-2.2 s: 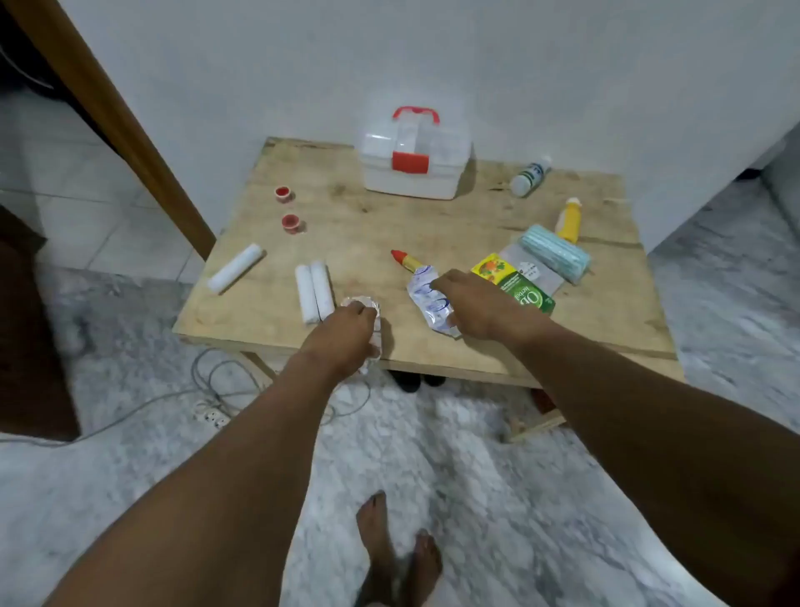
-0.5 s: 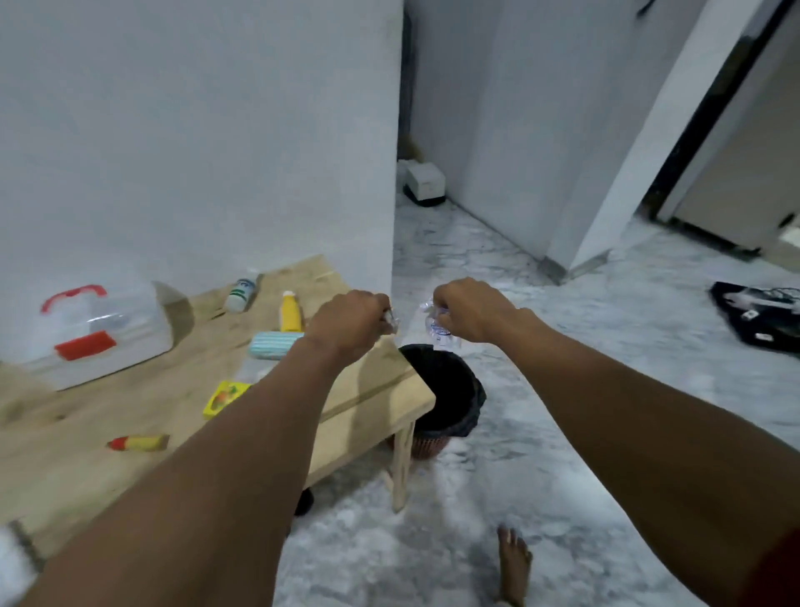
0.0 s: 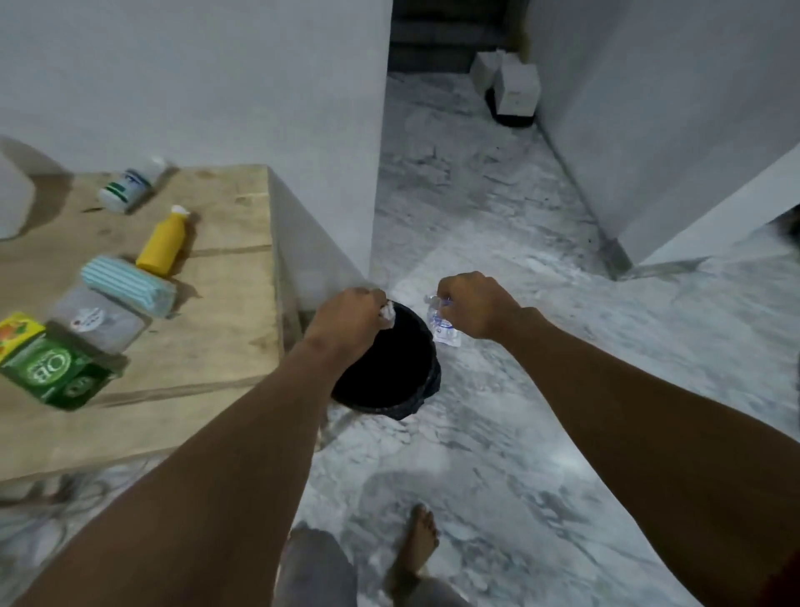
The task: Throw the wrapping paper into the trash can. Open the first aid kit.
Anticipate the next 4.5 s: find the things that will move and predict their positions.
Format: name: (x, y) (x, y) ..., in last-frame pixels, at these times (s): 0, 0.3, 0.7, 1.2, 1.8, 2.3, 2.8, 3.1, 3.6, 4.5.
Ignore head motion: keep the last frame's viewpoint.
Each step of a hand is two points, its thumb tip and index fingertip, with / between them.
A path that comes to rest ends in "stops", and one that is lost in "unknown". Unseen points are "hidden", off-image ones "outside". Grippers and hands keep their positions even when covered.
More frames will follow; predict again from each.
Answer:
crumpled white wrapper: (388, 314) (385, 306) (384, 330) (373, 360) hidden hidden hidden hidden hidden hidden
white and blue printed wrapper: (441, 323) (429, 313) (410, 334) (395, 366) hidden hidden hidden hidden hidden hidden
left hand: (385, 316)/(378, 310) (372, 309)/(375, 303) (370, 332)/(374, 327) (366, 360)/(365, 355) (385, 350)/(365, 323) (423, 283)/(382, 238) (263, 600)/(142, 571) outside outside outside
right hand: (447, 308)/(447, 306) (438, 298)/(432, 300) (413, 322)/(414, 325) (398, 356)/(395, 355) (397, 334)/(400, 308) (440, 274)/(445, 224) (344, 496)/(351, 395) outside/(42, 530) outside outside

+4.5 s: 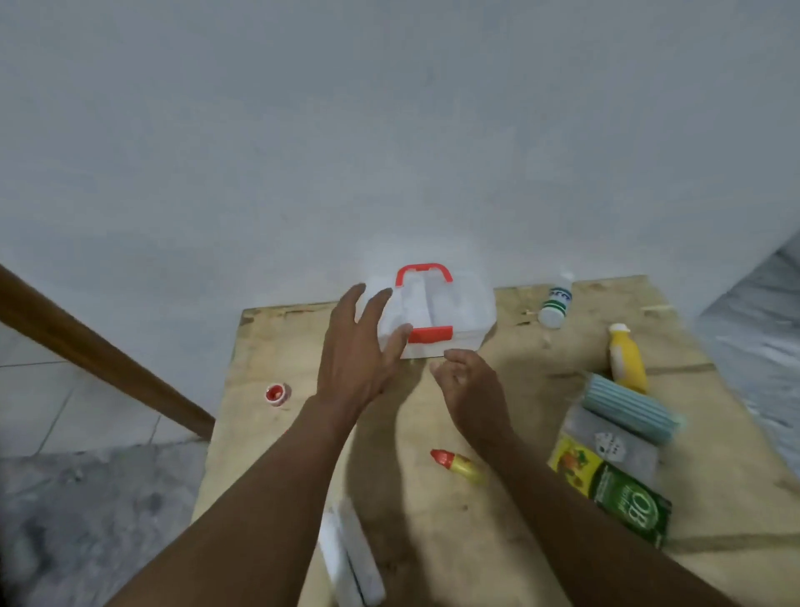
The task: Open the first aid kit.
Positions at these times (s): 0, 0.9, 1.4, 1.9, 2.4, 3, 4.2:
translucent first aid kit with red handle and latch: (431, 309) (432, 314) (428, 313) (418, 315) (411, 311) (423, 318) (424, 311)
left hand: (405, 322)/(385, 289) (393, 324)/(390, 296) (393, 330)/(392, 301) (396, 325)/(357, 281) (405, 334)/(370, 300) (395, 360)/(372, 318) (398, 354)/(372, 311)
right hand: (435, 364)/(440, 361) (421, 324)/(445, 321) (429, 332)/(441, 335) (436, 320)/(448, 314) (433, 304)/(442, 289) (433, 254)/(446, 252) (450, 201)/(453, 193)

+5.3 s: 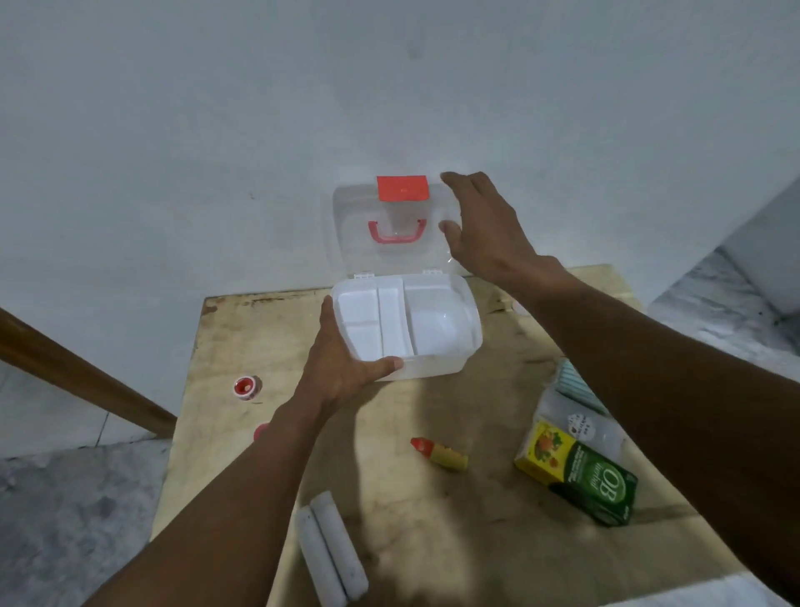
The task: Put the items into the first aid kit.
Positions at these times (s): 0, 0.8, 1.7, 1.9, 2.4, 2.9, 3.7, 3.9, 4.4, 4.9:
green and yellow medicine box: (576, 472) (564, 465) (500, 330) (473, 304) (431, 315) (414, 314) (411, 312) (416, 321) stops
left hand: (404, 359)/(356, 296) (400, 361)/(343, 299) (397, 359)/(330, 299) (397, 360)/(334, 299) (399, 361)/(345, 300) stops
right hand: (444, 224)/(445, 176) (553, 493)/(577, 428) (503, 366)/(517, 307) (488, 330)/(499, 273) (470, 328)/(464, 310) (420, 330)/(426, 298) (412, 324)/(421, 296) (439, 318)/(443, 304) (540, 390)/(554, 373) (615, 397)/(619, 376)

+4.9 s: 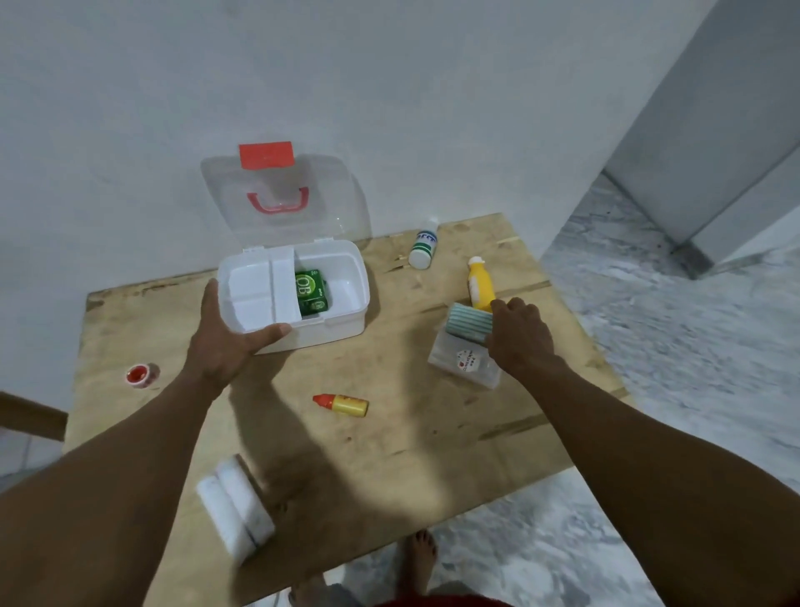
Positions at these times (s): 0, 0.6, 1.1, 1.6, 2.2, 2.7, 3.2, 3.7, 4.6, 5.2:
translucent first aid kit with red handle and latch: (294, 280) (291, 281) (285, 280) (276, 274) (284, 272) (290, 272) (286, 280) (293, 281) (290, 279) (287, 278)
teal striped pack: (475, 324) (474, 313) (353, 261) (330, 295) (317, 309) stops
clear plastic case with round sticker: (465, 359) (465, 359) (465, 359) (465, 359) hidden hidden hidden (461, 357) (421, 276) (331, 274)
right hand: (494, 331)/(498, 312) (489, 337)/(501, 317) (371, 266)/(364, 242) (340, 290)/(337, 265) (312, 320)/(325, 299) (312, 313)/(321, 296) (348, 279)/(352, 282) (460, 378)/(473, 343) (435, 314)/(451, 275) (355, 282)/(352, 258)

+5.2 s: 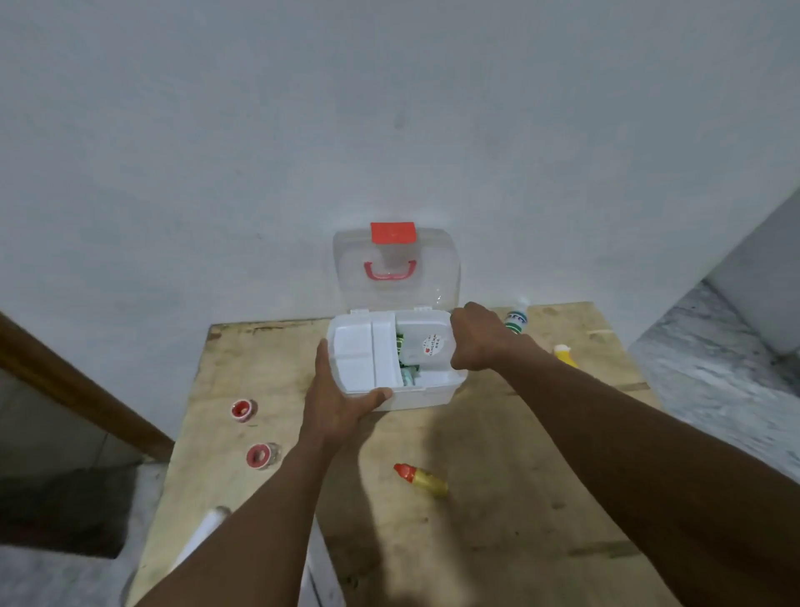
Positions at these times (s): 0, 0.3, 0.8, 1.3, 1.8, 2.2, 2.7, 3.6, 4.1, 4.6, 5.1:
clear plastic case with round sticker: (429, 344) (413, 342) (405, 343) stops
yellow bottle with white cap: (564, 355) (564, 355) (564, 355) (564, 355) (564, 355) (567, 372) (570, 391) (539, 372) (458, 317) (439, 329) (434, 337)
right hand: (454, 356)/(453, 332) (434, 352)/(431, 332) (407, 357)/(399, 329) (421, 352)/(416, 324) (501, 359)/(501, 338) (553, 358)/(557, 347) (562, 354)/(563, 339) (534, 356)/(540, 339) (463, 303)/(472, 287) (441, 322)/(443, 310) (434, 327)/(439, 317)

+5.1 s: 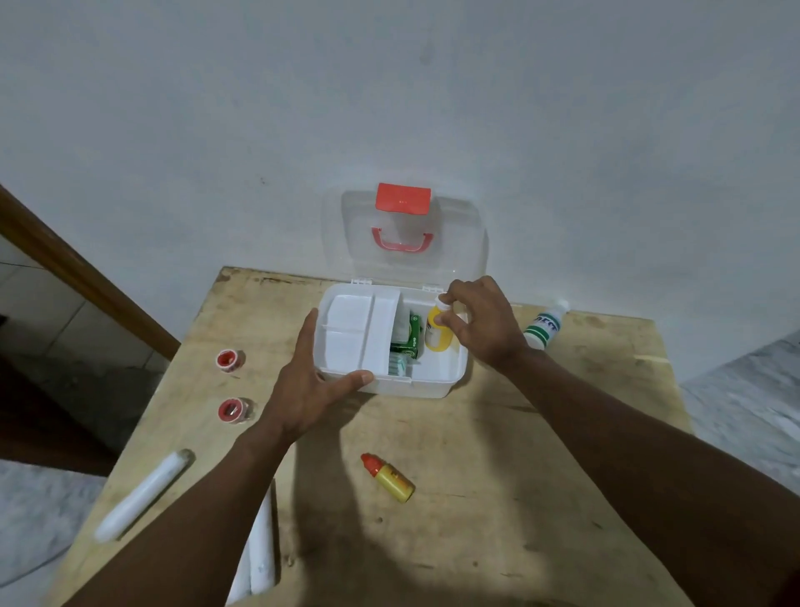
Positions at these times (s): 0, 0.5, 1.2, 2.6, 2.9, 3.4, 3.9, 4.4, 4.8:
white bottle with green and blue label: (544, 327) (544, 327) (537, 334) (522, 333) (502, 326) (443, 329) (444, 345) stops
right hand: (439, 315)/(448, 306) (450, 327)/(455, 305) (547, 318)/(565, 314) (518, 324)/(537, 292) (492, 327)/(530, 290) (433, 335)/(459, 305) (437, 355)/(452, 328) (442, 354)/(449, 328) (447, 355)/(450, 327)

